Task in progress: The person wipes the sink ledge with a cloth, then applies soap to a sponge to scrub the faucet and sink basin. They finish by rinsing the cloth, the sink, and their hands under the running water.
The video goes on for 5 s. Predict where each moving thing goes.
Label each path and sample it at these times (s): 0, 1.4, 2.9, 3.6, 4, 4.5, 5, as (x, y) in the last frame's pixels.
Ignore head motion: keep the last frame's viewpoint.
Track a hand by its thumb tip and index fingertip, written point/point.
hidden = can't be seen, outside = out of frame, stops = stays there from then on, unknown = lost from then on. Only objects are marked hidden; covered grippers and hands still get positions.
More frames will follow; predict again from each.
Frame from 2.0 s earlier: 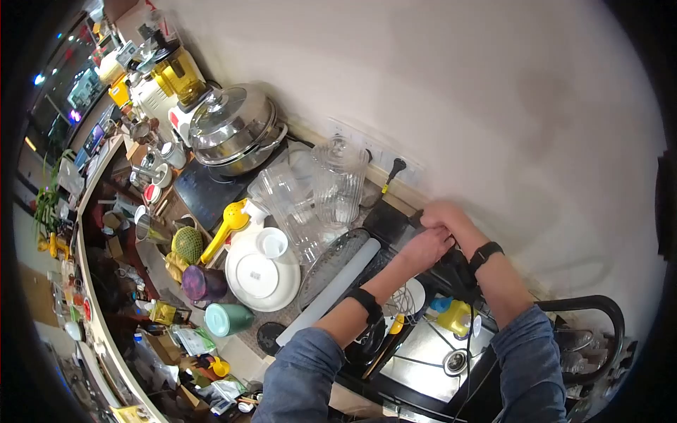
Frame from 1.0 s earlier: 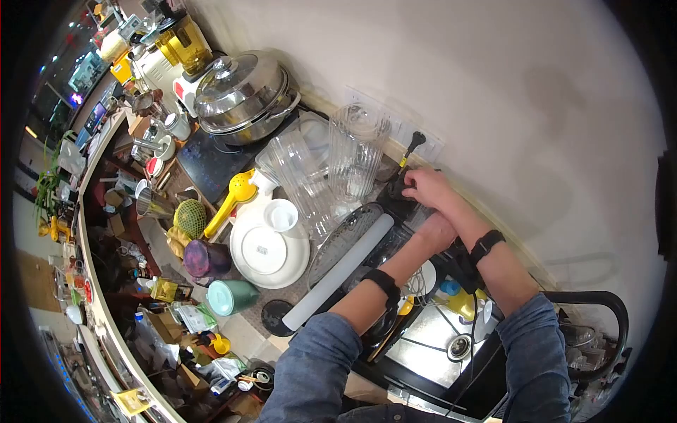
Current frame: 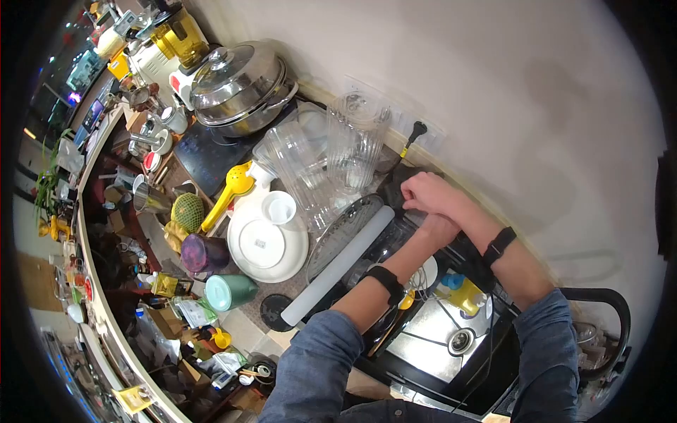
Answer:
dark grey cloth: (396, 187) (397, 184) (407, 171) (453, 204) (474, 221) (502, 241) (519, 250)
left hand: (457, 226)/(465, 209) (459, 226)/(463, 211) (455, 231)/(462, 213) (457, 230)/(466, 218) (460, 223)/(469, 215) (460, 224)/(469, 215) (469, 205)/(458, 198)
right hand: (408, 205)/(415, 197) (405, 206)/(411, 199) (410, 181)/(410, 172) (431, 175)/(439, 185) (469, 195)/(468, 208) (506, 229)/(501, 243) (514, 251)/(509, 256)

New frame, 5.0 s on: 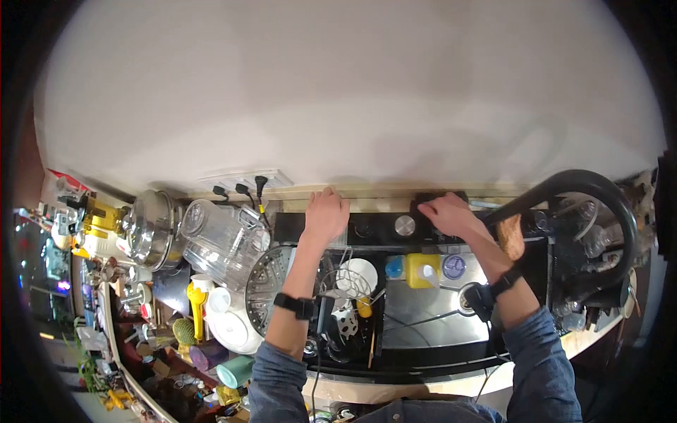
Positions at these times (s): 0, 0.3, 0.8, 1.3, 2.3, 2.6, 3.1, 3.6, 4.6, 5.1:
dark grey cloth: (432, 201) (432, 201) (439, 198) (441, 198) (401, 195) (391, 196) (450, 199) (404, 202) (474, 205) (426, 193)
left hand: (344, 204)/(337, 202) (337, 207)/(334, 205) (369, 204)/(369, 199) (372, 209)/(372, 202) (342, 204)/(340, 200) (340, 200)/(341, 201) (341, 203)/(339, 206) (349, 200)/(349, 201) (348, 208)/(342, 208) (385, 203)/(382, 186)
right hand: (423, 208)/(429, 212) (430, 206)/(428, 208) (432, 208)/(431, 205) (434, 208)/(431, 205) (368, 209)/(355, 199) (341, 207)/(346, 199) (409, 201)/(407, 196) (351, 207)/(354, 204) (435, 205)/(438, 199) (420, 189)/(431, 183)

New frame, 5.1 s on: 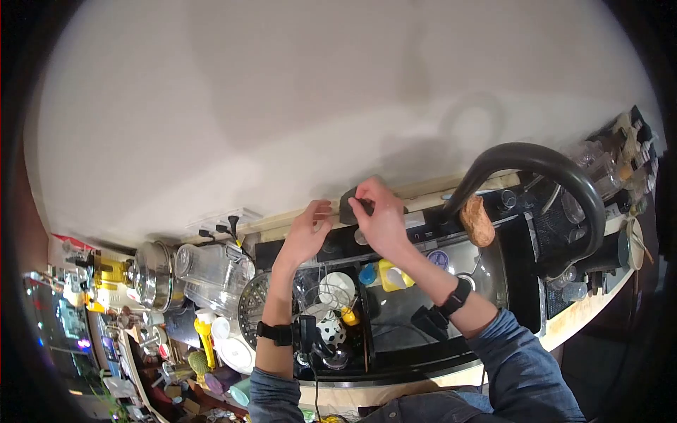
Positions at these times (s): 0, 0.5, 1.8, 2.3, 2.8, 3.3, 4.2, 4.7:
dark grey cloth: (352, 206) (385, 203) (424, 194) (434, 191) (435, 196) (435, 196) (475, 179) (496, 170)
orange-brown sponge: (476, 221) (475, 212) (479, 219) (479, 219) (479, 219) (479, 219) (482, 237) (475, 262)
light blue toothbrush: hidden hidden hidden (468, 201) (389, 239) (332, 217) (344, 215) (344, 215)
left hand: (331, 220)/(328, 206) (389, 223)/(385, 212) (424, 212)/(420, 200) (438, 208)/(445, 197) (357, 213)/(356, 206) (316, 225)/(309, 218) (460, 202)/(464, 192) (468, 188)/(479, 182)
right hand: (354, 202)/(363, 195) (466, 225)/(466, 223) (456, 199)/(460, 190) (478, 205)/(481, 203) (416, 250)/(417, 241) (358, 229)/(356, 223) (481, 257)/(493, 237) (475, 283)/(484, 263)

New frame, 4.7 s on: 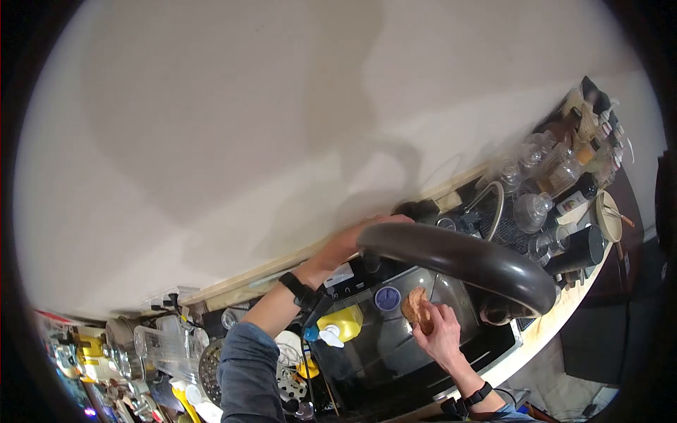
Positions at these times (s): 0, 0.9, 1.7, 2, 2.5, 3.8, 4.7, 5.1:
dark grey cloth: (417, 210) hidden (395, 254) (398, 242) (310, 278) (374, 393) (438, 351) (460, 333)
orange-brown sponge: (416, 307) (446, 305) (432, 308) (423, 318) (426, 307) (309, 282) (321, 280) (321, 280)
dark gooseneck faucet: (455, 252) (455, 252) (455, 252) (455, 252) (455, 252) (455, 252) (455, 252) (482, 256)
left hand: (387, 237)/(402, 224) (353, 259)/(366, 247) (374, 246)/(384, 231) (387, 248)/(389, 236) (290, 284)/(294, 267) (364, 385)/(361, 384) (411, 331)/(409, 322) (460, 311)/(457, 303)
right hand: (420, 326)/(427, 305) (446, 325)/(456, 305) (433, 328)/(442, 308) (429, 336)/(436, 316) (432, 333)/(441, 311) (328, 294)/(307, 286) (370, 315)/(360, 298) (531, 331)/(555, 299)

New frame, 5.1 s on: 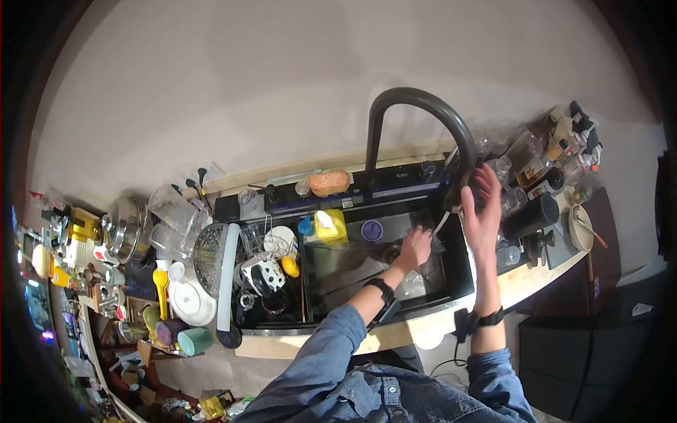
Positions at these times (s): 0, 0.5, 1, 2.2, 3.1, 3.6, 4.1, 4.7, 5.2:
dark grey cloth: (427, 254) (404, 247) (392, 250) (392, 264) hidden hidden (389, 270) (421, 266) (399, 264)
dark gooseneck faucet: (426, 103) (410, 117) (418, 139) stops
left hand: (429, 237)/(428, 232) (405, 235)/(402, 231) (387, 241)/(388, 242) (398, 238)/(396, 236) (400, 226)/(402, 241) (381, 233)/(386, 246) (388, 233)/(385, 241) (423, 228)/(418, 242) (393, 241)/(394, 251)
right hand: (471, 187)/(486, 168) (434, 228)/(432, 212) (393, 246)/(396, 239) (419, 226)/(417, 233) (404, 256)/(403, 244) (368, 244)/(370, 244) (395, 256)/(395, 264) (427, 252)/(415, 253) (399, 272)/(401, 268)

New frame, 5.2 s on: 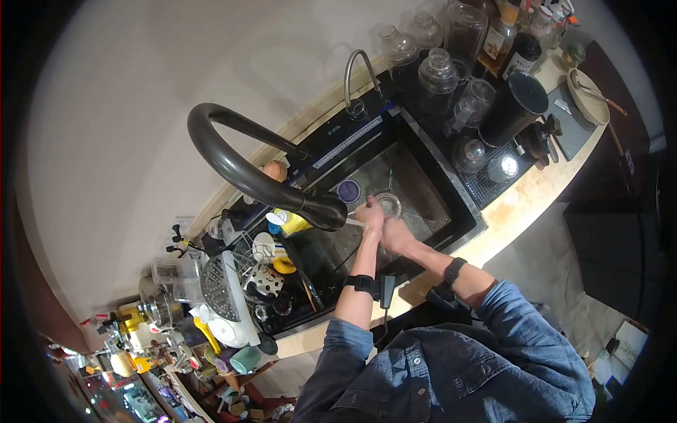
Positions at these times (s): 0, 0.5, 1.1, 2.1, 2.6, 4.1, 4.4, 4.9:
dark grey cloth: (382, 220) (381, 228) (336, 226) (340, 244) (344, 236) (353, 227) (351, 224) (355, 249)
dark gooseneck faucet: (215, 151) (215, 151) (203, 186) (196, 157) stops
left hand: (369, 196)/(374, 206) (380, 203)/(378, 203) (340, 213)/(337, 214) (318, 234)/(323, 235) (320, 214)/(328, 221) (342, 210)/(346, 214) (341, 216)/(346, 218) (336, 222)/(341, 228)
right hand: (379, 233)/(383, 225) (381, 249)/(380, 213) (269, 256)/(259, 226) (292, 187)/(294, 185) (336, 237)/(338, 240) (350, 239)/(362, 235) (354, 235)/(363, 231) (320, 83)/(319, 68)

